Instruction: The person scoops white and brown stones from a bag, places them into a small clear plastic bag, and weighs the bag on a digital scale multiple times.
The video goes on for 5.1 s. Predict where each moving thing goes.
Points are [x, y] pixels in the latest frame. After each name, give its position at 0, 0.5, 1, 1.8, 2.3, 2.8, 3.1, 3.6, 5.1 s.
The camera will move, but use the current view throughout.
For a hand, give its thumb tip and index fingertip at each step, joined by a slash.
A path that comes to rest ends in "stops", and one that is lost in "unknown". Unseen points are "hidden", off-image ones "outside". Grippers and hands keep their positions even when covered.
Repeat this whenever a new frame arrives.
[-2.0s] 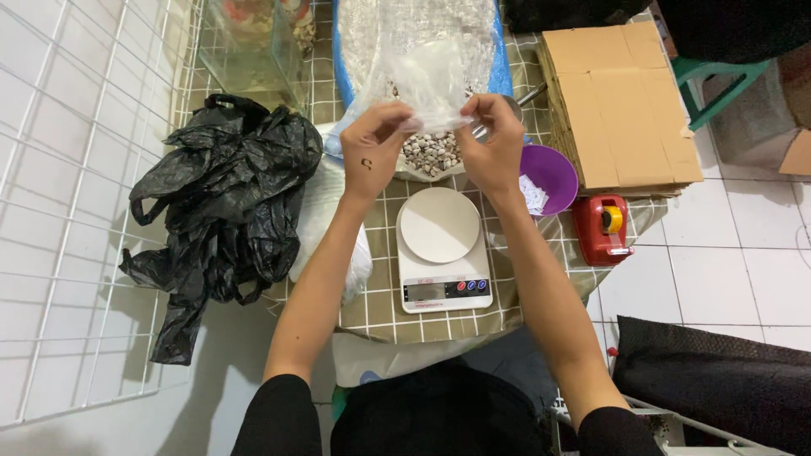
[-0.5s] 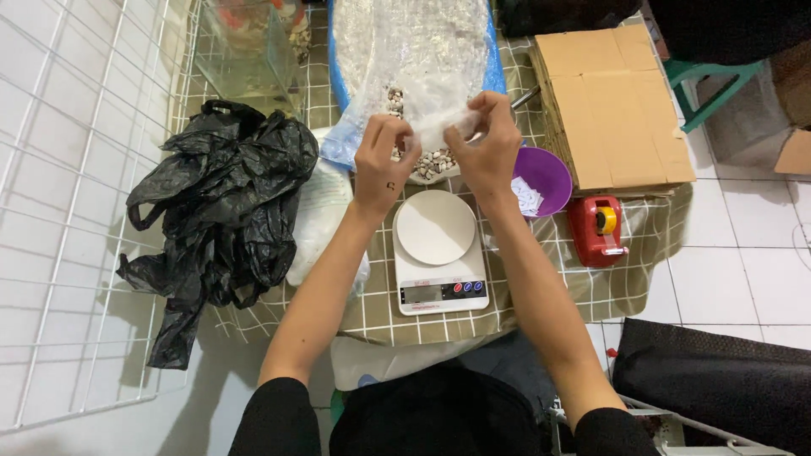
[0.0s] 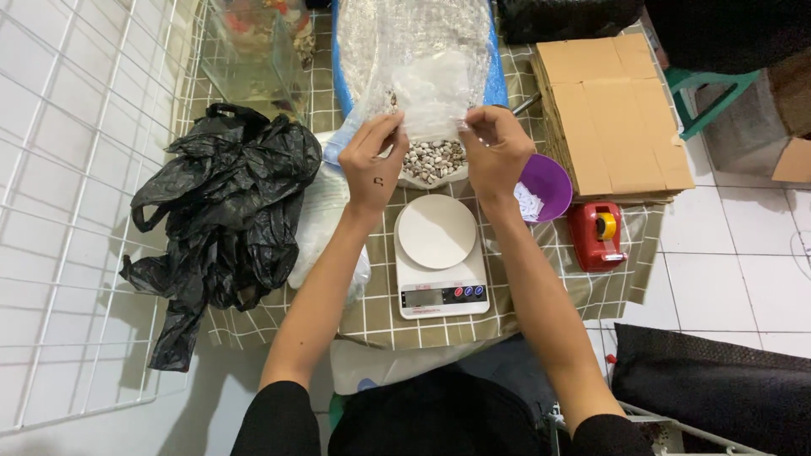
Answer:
small clear plastic bag: [431, 99] [430, 107] [430, 112] [417, 103] [416, 120] [423, 114] [424, 128] [427, 141] [427, 120]
left hand: [401, 127]/[401, 119] [408, 124]/[399, 120] [405, 134]/[398, 122] [411, 128]/[366, 86] [408, 123]/[397, 106] [423, 130]/[410, 117] [425, 130]/[412, 113] [418, 129]/[421, 128] [395, 134]/[395, 99]
right hand: [462, 125]/[470, 120] [452, 124]/[471, 117] [450, 127]/[462, 119] [457, 119]/[464, 119] [450, 125]/[460, 110] [435, 128]/[450, 113] [433, 124]/[440, 103] [429, 132]/[434, 121] [464, 121]/[446, 119]

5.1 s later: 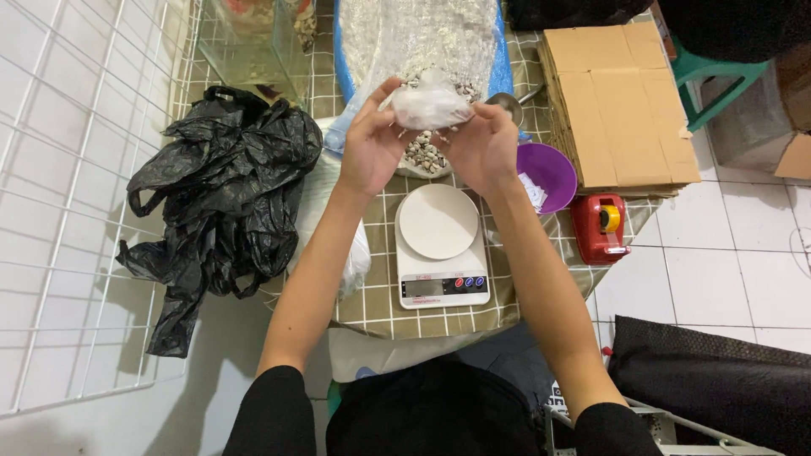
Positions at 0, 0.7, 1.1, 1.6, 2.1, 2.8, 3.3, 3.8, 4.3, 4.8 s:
small clear plastic bag: [431, 106] [427, 110] [431, 107] [442, 113] [446, 110] [404, 124] [414, 128] [415, 129] [434, 134] [435, 133]
left hand: [398, 120]/[398, 84] [408, 127]/[419, 111] [394, 122]/[406, 126] [421, 132]/[423, 135] [451, 150]/[404, 96] [388, 101]/[428, 114] [415, 122]/[435, 120] [421, 110]/[423, 111] [433, 114]/[439, 101] [414, 116]/[422, 90]
right hand: [469, 108]/[450, 106] [443, 122]/[458, 112] [455, 111]/[469, 119] [481, 109]/[471, 91] [460, 133]/[468, 110] [414, 142]/[424, 142] [433, 139]/[425, 148] [422, 153]/[430, 159] [434, 137]/[439, 139] [423, 139]/[435, 133]

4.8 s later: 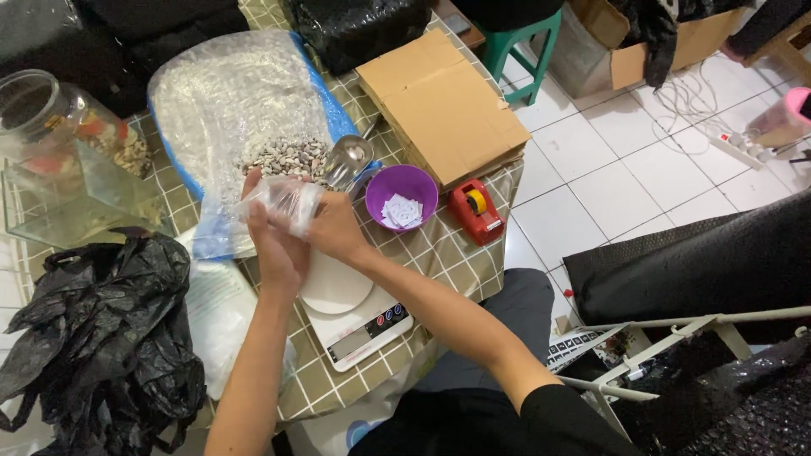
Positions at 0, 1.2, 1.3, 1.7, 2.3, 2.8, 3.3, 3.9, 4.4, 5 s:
small clear plastic bag: [284, 204] [230, 211] [223, 212] [198, 215] [176, 220] [180, 218] [178, 217] [185, 213] [215, 208] [236, 207]
metal scoop: [350, 158] [344, 157] [350, 156] [339, 158] [264, 148] [254, 141] [231, 145] [258, 164] [288, 127] [308, 158]
left hand: [253, 200]/[257, 170] [205, 204]/[229, 181] [199, 207]/[216, 183] [175, 209]/[194, 184] [164, 213]/[166, 201] [174, 210]/[154, 205] [171, 217]/[151, 217] [182, 213]/[156, 213] [204, 196]/[204, 183] [220, 197]/[226, 172]
right hand: [272, 216]/[282, 206] [376, 130]/[344, 126] [386, 128]/[349, 123] [358, 126]/[345, 123] [302, 134]/[299, 131] [294, 132]/[283, 128] [259, 147]/[248, 145] [307, 136]/[282, 150] [327, 135]/[310, 126] [341, 164]/[326, 154]

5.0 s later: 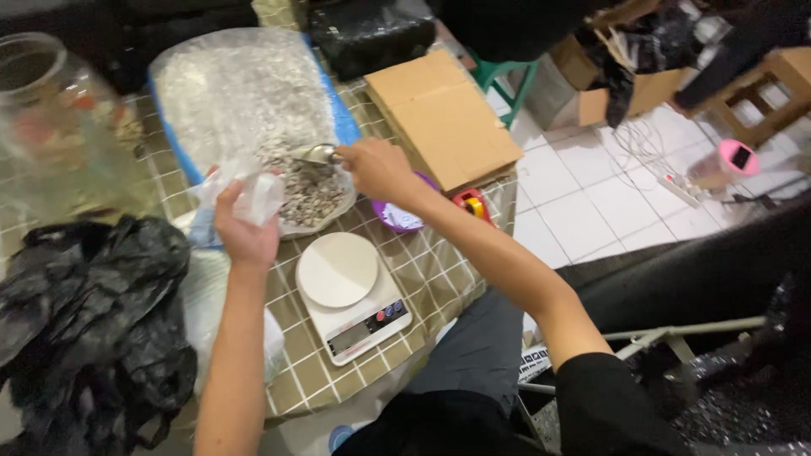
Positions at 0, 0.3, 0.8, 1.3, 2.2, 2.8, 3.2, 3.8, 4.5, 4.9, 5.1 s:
small clear plastic bag: [247, 194] [247, 193] [215, 194] [217, 196] [233, 189] [256, 188] [270, 195] [244, 187] stops
metal scoop: [317, 156] [319, 149] [320, 205] [302, 205] [335, 196] [290, 204] [277, 202] [292, 173] [332, 212] [322, 211] [320, 208]
left hand: [234, 182]/[240, 159] [230, 184]/[237, 161] [189, 189]/[199, 173] [189, 190]/[196, 175] [177, 185]/[215, 166] [198, 181]/[240, 158] [214, 177]/[258, 159] [199, 177]/[230, 166] [195, 182]/[218, 170] [199, 183]/[221, 169] [203, 182]/[222, 167]
right hand: [348, 164]/[334, 154] [349, 157]/[340, 155] [348, 200]/[365, 213] [322, 216]/[333, 223] [366, 207]/[365, 212] [326, 213]/[328, 218] [300, 209]/[310, 213] [327, 198]/[327, 185] [353, 222]/[352, 224] [339, 217]/[342, 219] [341, 216]/[345, 218]

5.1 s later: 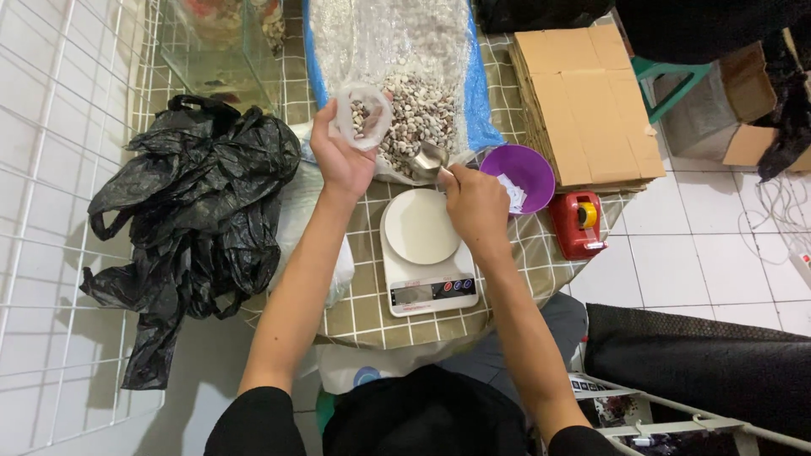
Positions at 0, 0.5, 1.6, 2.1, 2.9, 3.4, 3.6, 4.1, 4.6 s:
small clear plastic bag: [361, 117] [363, 118] [378, 126] [350, 110] [357, 115] [368, 117] [373, 115] [385, 114] [370, 103]
metal scoop: [427, 161] [440, 151] [390, 129] [450, 128] [429, 163] [441, 149] [456, 147] [415, 125] [448, 114]
left hand: [334, 99]/[353, 89] [333, 100]/[341, 87] [345, 103]/[395, 95] [314, 103]/[353, 80] [325, 104]/[356, 90] [331, 106]/[360, 84] [333, 106]/[354, 87] [352, 109]/[380, 92] [328, 101]/[358, 81]
right hand: [445, 177]/[448, 179] [464, 177]/[463, 177] [411, 152]/[411, 136] [475, 157]/[480, 150] [453, 175]/[459, 187] [468, 175]/[469, 175] [485, 174]/[486, 170] [435, 154]/[445, 142] [469, 150]/[478, 141]

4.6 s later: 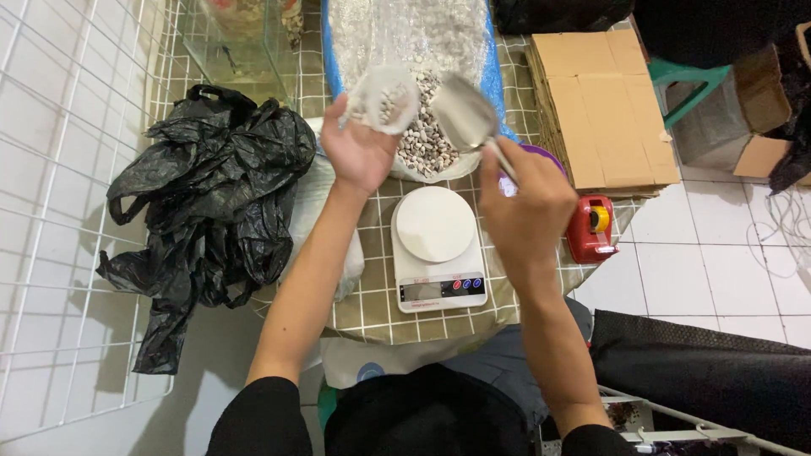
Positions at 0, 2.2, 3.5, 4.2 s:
small clear plastic bag: [384, 100] [403, 112] [445, 125] [417, 129]
metal scoop: [464, 113] [482, 184] stops
left hand: [343, 96]/[373, 78] [366, 107]/[411, 83] [451, 154]/[439, 124] [431, 139]/[419, 125]
right hand: [484, 149]/[493, 141] [483, 220]/[464, 218] [455, 132]/[471, 111] [441, 141]/[450, 125]

